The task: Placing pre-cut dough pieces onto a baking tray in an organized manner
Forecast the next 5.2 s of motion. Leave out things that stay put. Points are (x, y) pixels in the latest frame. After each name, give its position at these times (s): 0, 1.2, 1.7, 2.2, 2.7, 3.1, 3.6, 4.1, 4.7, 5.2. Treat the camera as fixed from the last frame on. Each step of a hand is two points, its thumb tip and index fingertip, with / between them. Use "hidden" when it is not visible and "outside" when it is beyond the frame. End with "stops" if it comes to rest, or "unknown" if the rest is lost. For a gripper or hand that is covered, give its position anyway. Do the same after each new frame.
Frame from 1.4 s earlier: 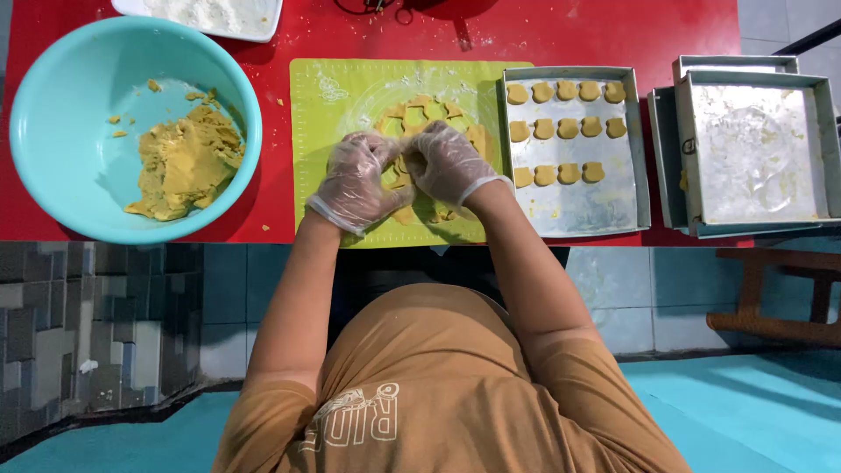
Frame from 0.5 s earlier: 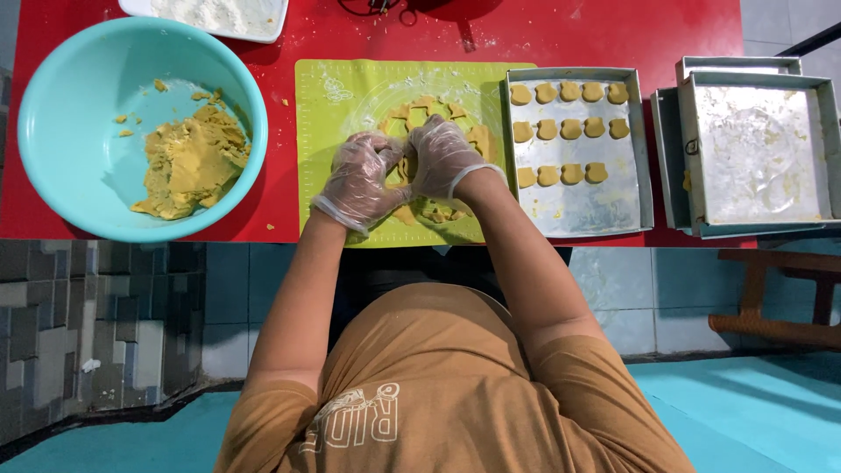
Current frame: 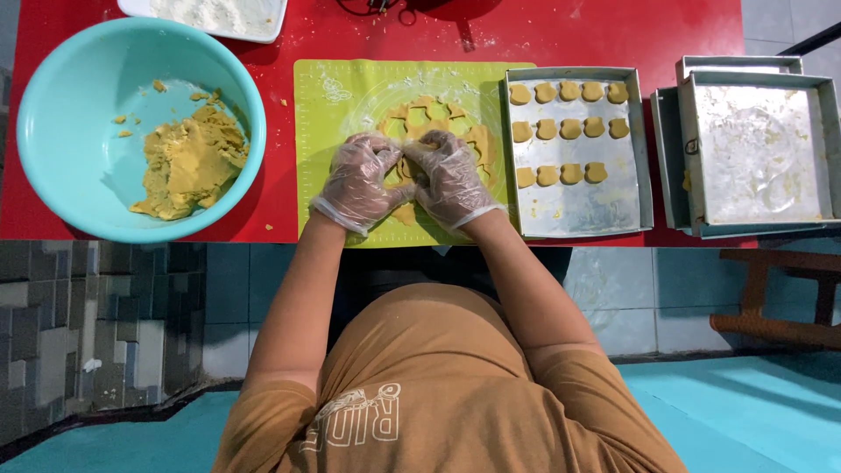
bear-shaped dough piece: hidden (429, 170) (432, 179) (431, 181) (458, 179) (620, 169) stops
small metal cookie cutter: (415, 166) (426, 172) (421, 181) (419, 183) (419, 190) (429, 198) (429, 193) (430, 195) (432, 174) (433, 158)
left hand: (422, 191)/(403, 152) (418, 162)/(415, 164) (419, 167)/(417, 171) (420, 168)/(422, 170) (414, 173)/(415, 176) (421, 174)/(420, 181) (421, 175)/(421, 180) (427, 174)/(425, 177) (430, 168)/(434, 175) (420, 182)/(408, 151)
right hand: (413, 187)/(404, 148) (426, 190)/(433, 152) (427, 191)/(438, 161) (424, 193)/(432, 161) (439, 193)/(449, 160) (607, 178)/(620, 151) (623, 179)/(642, 140) (613, 173)/(617, 163) (437, 191)/(430, 154) (427, 174)/(416, 143)

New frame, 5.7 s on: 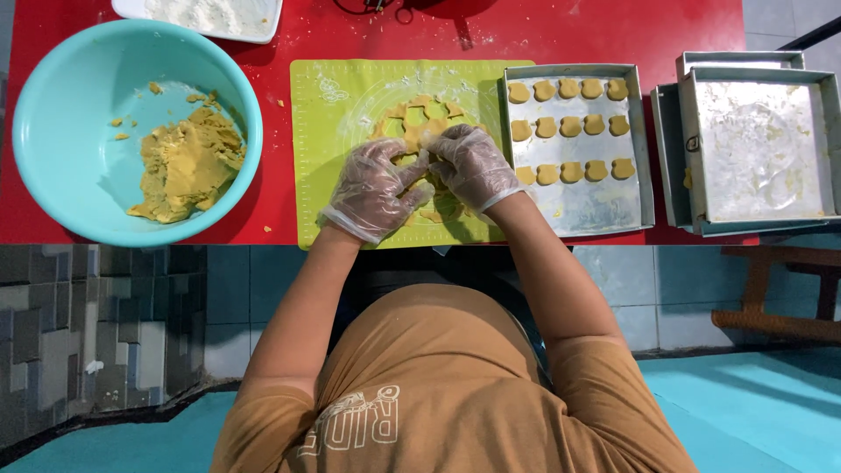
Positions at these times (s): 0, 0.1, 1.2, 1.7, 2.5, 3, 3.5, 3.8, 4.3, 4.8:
small metal cookie cutter: (438, 159) (437, 159) hidden hidden (431, 172) (438, 177) (436, 180) (434, 179) (432, 180) (429, 190)
left hand: (422, 189)/(426, 160) (423, 190)/(426, 163) (417, 193)/(412, 164) (423, 192)/(416, 163) (427, 194)/(418, 162) (444, 174)/(436, 176) (443, 175)/(441, 180) (437, 171)/(435, 179) (431, 173)/(429, 180) (428, 177)/(434, 182)
right hand: (429, 168)/(421, 149) (431, 167)/(422, 149) (430, 177)/(432, 152) (429, 178)/(432, 157) (431, 189)/(436, 171) (439, 193)/(445, 156) (439, 194)/(447, 160) (439, 187)/(452, 160) (435, 189)/(458, 169) (430, 205)/(441, 173)

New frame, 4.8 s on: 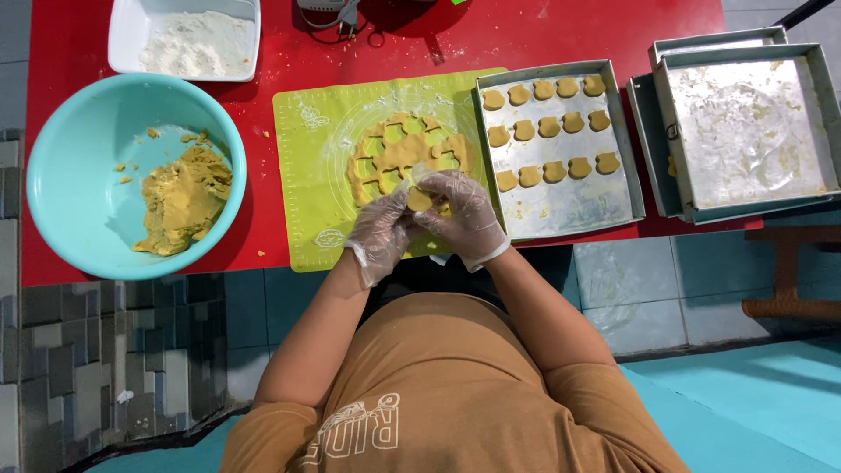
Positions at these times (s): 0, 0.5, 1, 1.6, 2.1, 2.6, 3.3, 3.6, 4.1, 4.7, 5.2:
bear-shaped dough piece: (419, 198) (420, 203) (444, 200) (518, 214) stops
left hand: (410, 189)/(418, 193) (411, 188)/(419, 192) (409, 196)/(412, 202) (401, 198)/(406, 209) (402, 200)/(405, 210) (403, 201)/(404, 209) (401, 202)/(403, 208) (411, 197)/(415, 208) (466, 252)/(480, 256) (385, 179)/(392, 189) (395, 171)/(403, 179)
right hand: (411, 215)/(419, 183) (408, 221)/(418, 187) (426, 219)/(436, 183) (518, 230)/(511, 203) (519, 230)/(518, 208) (519, 230)/(517, 207) (538, 208)/(540, 196) (639, 216)/(573, 142) (571, 192)/(554, 114) (436, 187)/(507, 102) (384, 207)/(380, 176)

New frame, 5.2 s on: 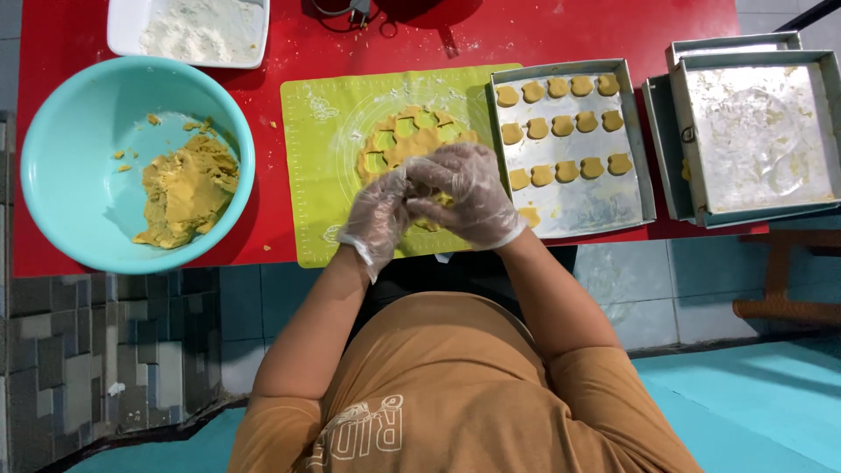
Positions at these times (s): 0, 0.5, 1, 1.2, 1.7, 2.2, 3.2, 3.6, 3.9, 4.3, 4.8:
small metal cookie cutter: (415, 192) (406, 152) (406, 147) (406, 149) (405, 154) (406, 152) (418, 156) (417, 180) (414, 184) (410, 188) (406, 189)
left hand: (407, 167)/(415, 175) (387, 137)/(379, 137) (390, 143)/(380, 141) (390, 143)/(380, 141) (390, 146)/(381, 143) (397, 160)/(389, 149) (398, 150)/(387, 138) (431, 161)/(429, 163) (413, 170)/(406, 181) (412, 174)/(406, 186) (410, 166)/(409, 178)
right hand: (401, 204)/(397, 173) (407, 169)/(404, 145) (404, 158)/(399, 131) (404, 156)/(401, 140) (403, 157)/(400, 144) (397, 167)/(402, 148) (405, 169)/(413, 139) (410, 189)/(420, 158) (407, 192)/(417, 162) stops

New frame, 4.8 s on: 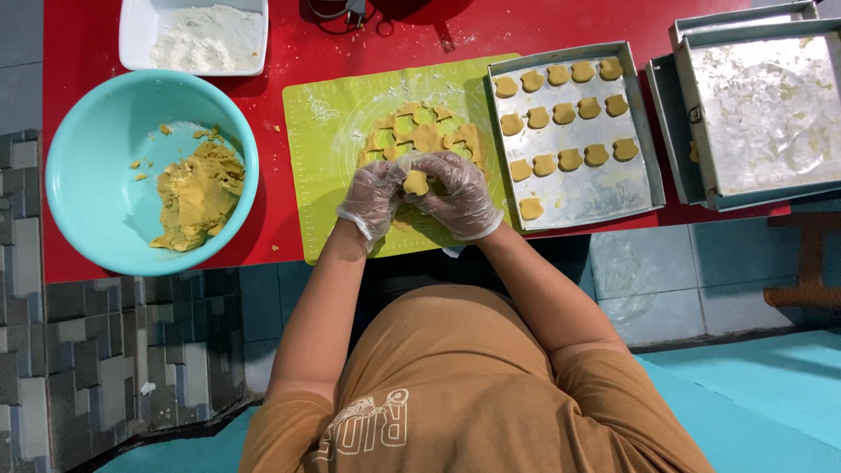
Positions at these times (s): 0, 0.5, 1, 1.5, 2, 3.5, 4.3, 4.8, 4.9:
bear-shaped dough piece: (415, 183) (430, 182) (562, 203) stops
small metal cookie cutter: (407, 185) (406, 184) (418, 186) (417, 187) (418, 188) (428, 212) (425, 139) stops
left hand: (409, 162)/(410, 174) (407, 161)/(406, 174) (414, 160)/(408, 177) (411, 158)/(408, 176) (409, 161)/(406, 178) (444, 206)/(439, 213) (381, 156)/(371, 167) stops
right hand: (407, 187)/(412, 161) (414, 193)/(426, 162) (559, 216)/(562, 193) (572, 214)/(567, 174) (561, 214)/(557, 195) (432, 219)/(427, 205) (427, 152)/(418, 137) (432, 138)/(413, 127) (430, 136)/(422, 125)

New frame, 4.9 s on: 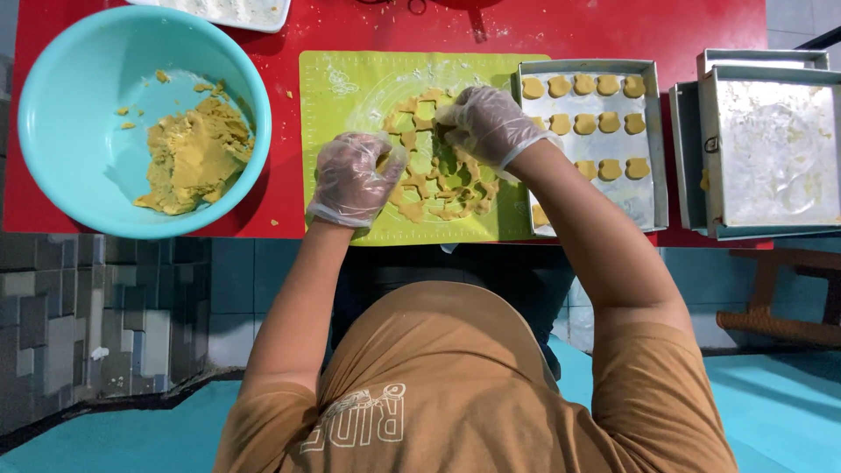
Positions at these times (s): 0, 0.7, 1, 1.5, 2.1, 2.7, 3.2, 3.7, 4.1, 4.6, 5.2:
bear-shaped dough piece: hidden hidden hidden hidden hidden (432, 180) (434, 182) (436, 179) (503, 195) (590, 219) (591, 220)
small metal cookie cutter: (444, 130) (443, 133) (441, 134) (438, 135) (434, 137) (429, 181) (430, 185) (428, 180) (412, 184) (420, 181) (421, 182)
left hand: (406, 151)/(389, 155) (431, 187)/(408, 156) (430, 187)/(409, 156) (435, 188)/(408, 156) (425, 152)/(417, 151) (435, 163)/(430, 166) (435, 163)/(433, 168) (433, 167)/(437, 168) (404, 159)/(409, 165) (407, 157)/(410, 165) (410, 157)/(413, 164)
right hand: (451, 131)/(443, 118) (443, 156)/(450, 138) (437, 150)/(441, 128) (428, 134)/(441, 127) (411, 134)/(419, 122) (413, 192)/(426, 153) (410, 196)/(430, 162) (424, 194)/(434, 156) (476, 209)/(494, 166) (599, 217)/(589, 201) (584, 229)/(584, 207)

